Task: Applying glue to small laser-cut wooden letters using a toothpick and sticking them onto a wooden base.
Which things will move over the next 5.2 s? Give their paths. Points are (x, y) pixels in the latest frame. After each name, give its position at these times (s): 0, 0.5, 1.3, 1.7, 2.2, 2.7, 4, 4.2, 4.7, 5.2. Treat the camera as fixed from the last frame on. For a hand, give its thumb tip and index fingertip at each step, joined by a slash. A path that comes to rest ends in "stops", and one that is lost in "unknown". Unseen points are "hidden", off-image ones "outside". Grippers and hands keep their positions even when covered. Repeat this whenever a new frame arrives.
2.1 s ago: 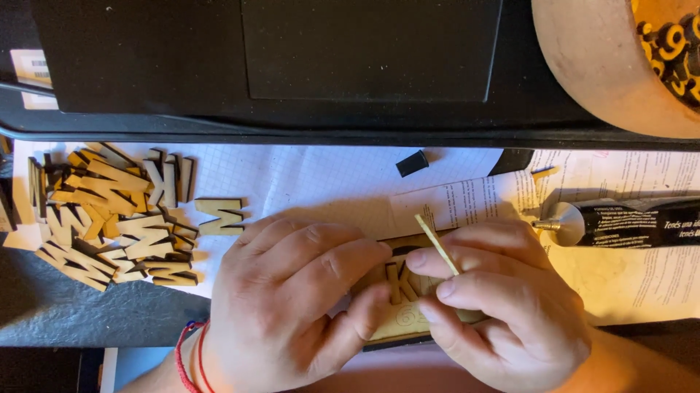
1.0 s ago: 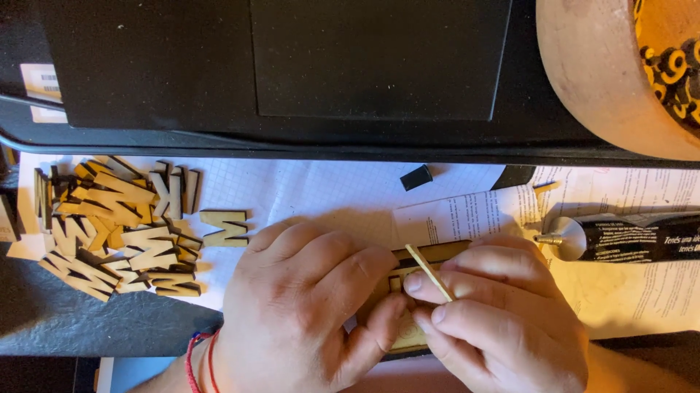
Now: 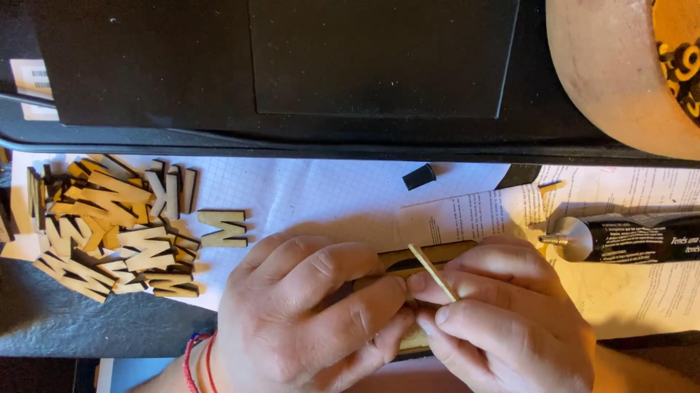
thin wooden glue stick: (433, 272) (433, 272) (604, 392) outside (462, 354) (450, 333) (475, 338) (476, 338) (450, 338) (449, 339)
left hand: (413, 311)/(404, 286) (415, 301)/(399, 290) outside/(304, 370) outside (400, 369)/(406, 298) (405, 361)/(406, 307) (406, 355)/(404, 310) (407, 359)/(405, 314) (356, 376)/(387, 331) (356, 366)/(389, 329)
right hand: (416, 302)/(443, 313) (414, 302)/(449, 316) outside/(538, 388) outside outside (440, 392)/(452, 372) (469, 388)/(479, 385) (469, 386)/(481, 385) (437, 392)/(453, 379) (442, 390)/(452, 379)

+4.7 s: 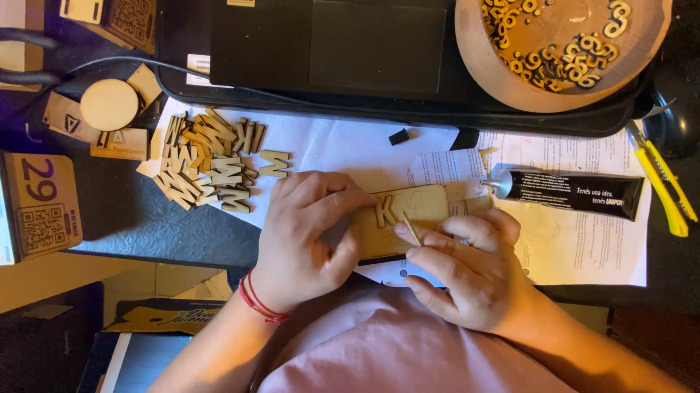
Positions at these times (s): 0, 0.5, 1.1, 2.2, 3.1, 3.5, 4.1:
thin wooden glue stick: (412, 229) (412, 229) (415, 228) (509, 189) (480, 194) (487, 212) (482, 205)
left hand: (351, 229)/(370, 203) (351, 226)/(372, 203) (353, 225)/(373, 199) (240, 207)/(244, 190) (239, 207)/(247, 208) stops
right hand: (405, 271)/(413, 254) (408, 268)/(412, 253) (412, 265)/(416, 253) (540, 179)/(529, 178) (481, 195)/(489, 196) (489, 228)/(492, 220) (494, 222)/(488, 211)

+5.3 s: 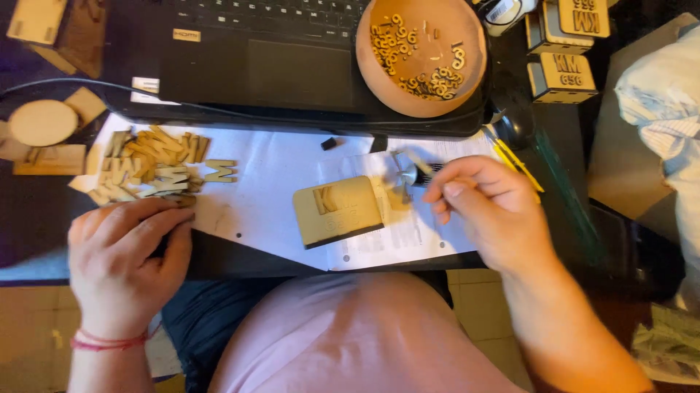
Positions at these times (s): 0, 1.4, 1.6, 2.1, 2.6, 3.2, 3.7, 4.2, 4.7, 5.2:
thin wooden glue stick: (424, 168) (451, 181) (448, 186) (449, 195) (445, 205) (453, 207) (368, 296) (395, 306) (387, 296) (413, 273)
wooden letter M: (220, 171) (220, 171) (220, 171) (220, 171) (220, 171) (257, 219) (328, 280) (360, 297) (365, 263) (352, 252)
left hand: (179, 210)/(188, 214) (96, 233)/(79, 248) (122, 232)/(93, 255) (95, 199)/(109, 181) (212, 188)/(214, 147) (242, 225)/(247, 234) (335, 302)/(337, 311) (355, 329)/(363, 336) (368, 325)/(349, 294) (333, 319)/(331, 251)
right hand: (444, 187)/(438, 185) (466, 196)/(454, 190) (461, 199)/(453, 193) (471, 207)/(472, 197) (461, 217)/(472, 207) (470, 224)/(461, 199) (405, 297)/(394, 279) (428, 307)/(414, 294) (411, 306)/(417, 292) (448, 279)/(441, 274)

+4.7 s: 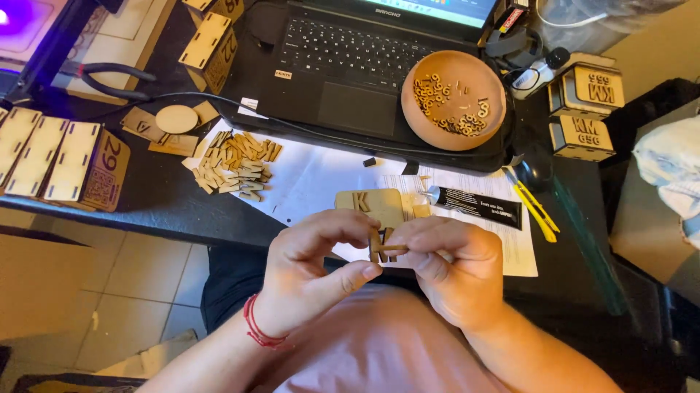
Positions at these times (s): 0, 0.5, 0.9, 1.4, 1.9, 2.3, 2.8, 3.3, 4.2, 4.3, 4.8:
thin wooden glue stick: (394, 248) (415, 234) (398, 232) (400, 232) (389, 244) (389, 250) (388, 251) (402, 250) (409, 259) (411, 261) (420, 256)
wooden letter M: (382, 246) (373, 236) (376, 235) (381, 234) (382, 230) (384, 233) (388, 235) (389, 237) (393, 245) stops
left hand: (377, 266)/(366, 243) (352, 257)/(358, 210) (352, 252)/(361, 212) (351, 253)/(362, 214) (352, 252)/(361, 209) (353, 256)/(364, 214) (357, 255)/(368, 214) (358, 257)/(371, 213) (364, 261)/(376, 220) stops
right hand: (411, 258)/(415, 246) (439, 240)/(435, 237) (430, 240)/(417, 235) (432, 241)/(423, 234) (422, 255)/(409, 246) (421, 257)/(410, 252) (420, 263)/(412, 250) (433, 261)/(427, 249) (437, 261)/(423, 254) (439, 262)/(426, 257) (450, 256)/(435, 252)

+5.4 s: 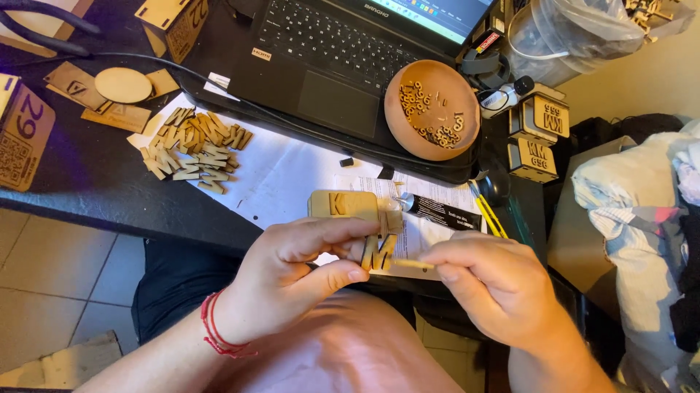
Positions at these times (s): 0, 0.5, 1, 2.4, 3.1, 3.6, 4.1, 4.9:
thin wooden glue stick: (413, 263) (406, 254) (482, 188) (408, 198) (402, 211) (437, 199) (559, 117) (396, 224)
wooden letter M: (378, 252) (385, 259) (352, 234) (331, 237) (331, 237) (345, 239) (346, 226) (378, 228)
left hand: (363, 271)/(378, 228) (367, 271)/(386, 231) (339, 254)/(346, 212) (319, 260)/(320, 217) (319, 259)/(321, 218) (332, 256)/(337, 218) (335, 243)/(339, 207) (365, 250)/(379, 208)
right hand: (444, 266)/(426, 257) (435, 256)/(422, 243) (487, 205)/(481, 203) (426, 211)/(416, 203) (420, 221)/(407, 217) (451, 211)/(439, 206) (571, 138)/(542, 129) (437, 246)/(423, 224)

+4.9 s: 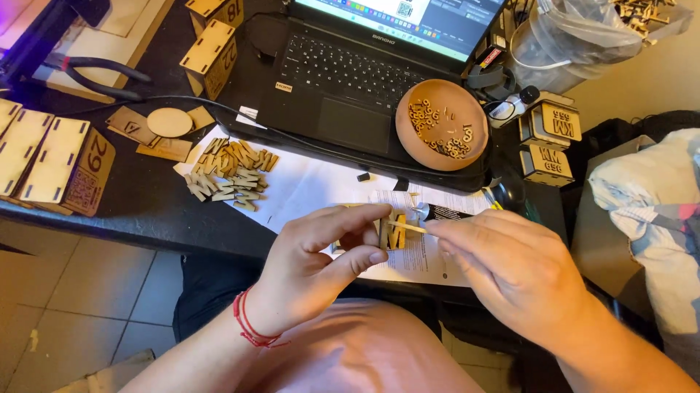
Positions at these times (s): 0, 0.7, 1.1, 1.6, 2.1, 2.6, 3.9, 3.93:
thin wooden glue stick: (408, 227) (399, 253) (409, 254) (409, 259) (421, 263) (420, 271) (441, 254) (443, 256)
wooden letter M: (393, 231) (399, 240) (399, 243) (401, 246) (406, 259) (410, 259) (411, 269) (411, 268)
left hand: (382, 251)/(392, 214) (385, 262)/(394, 219) (386, 264)/(393, 219) (387, 266)/(394, 223) (395, 281)/(402, 237) stops
right hand: (446, 244)/(432, 225) (446, 269)/(427, 248) (451, 265)/(431, 244) (459, 270)/(434, 249) (480, 267)/(447, 249) (469, 270)/(441, 259) (486, 272)/(467, 254) (482, 276)/(464, 258)

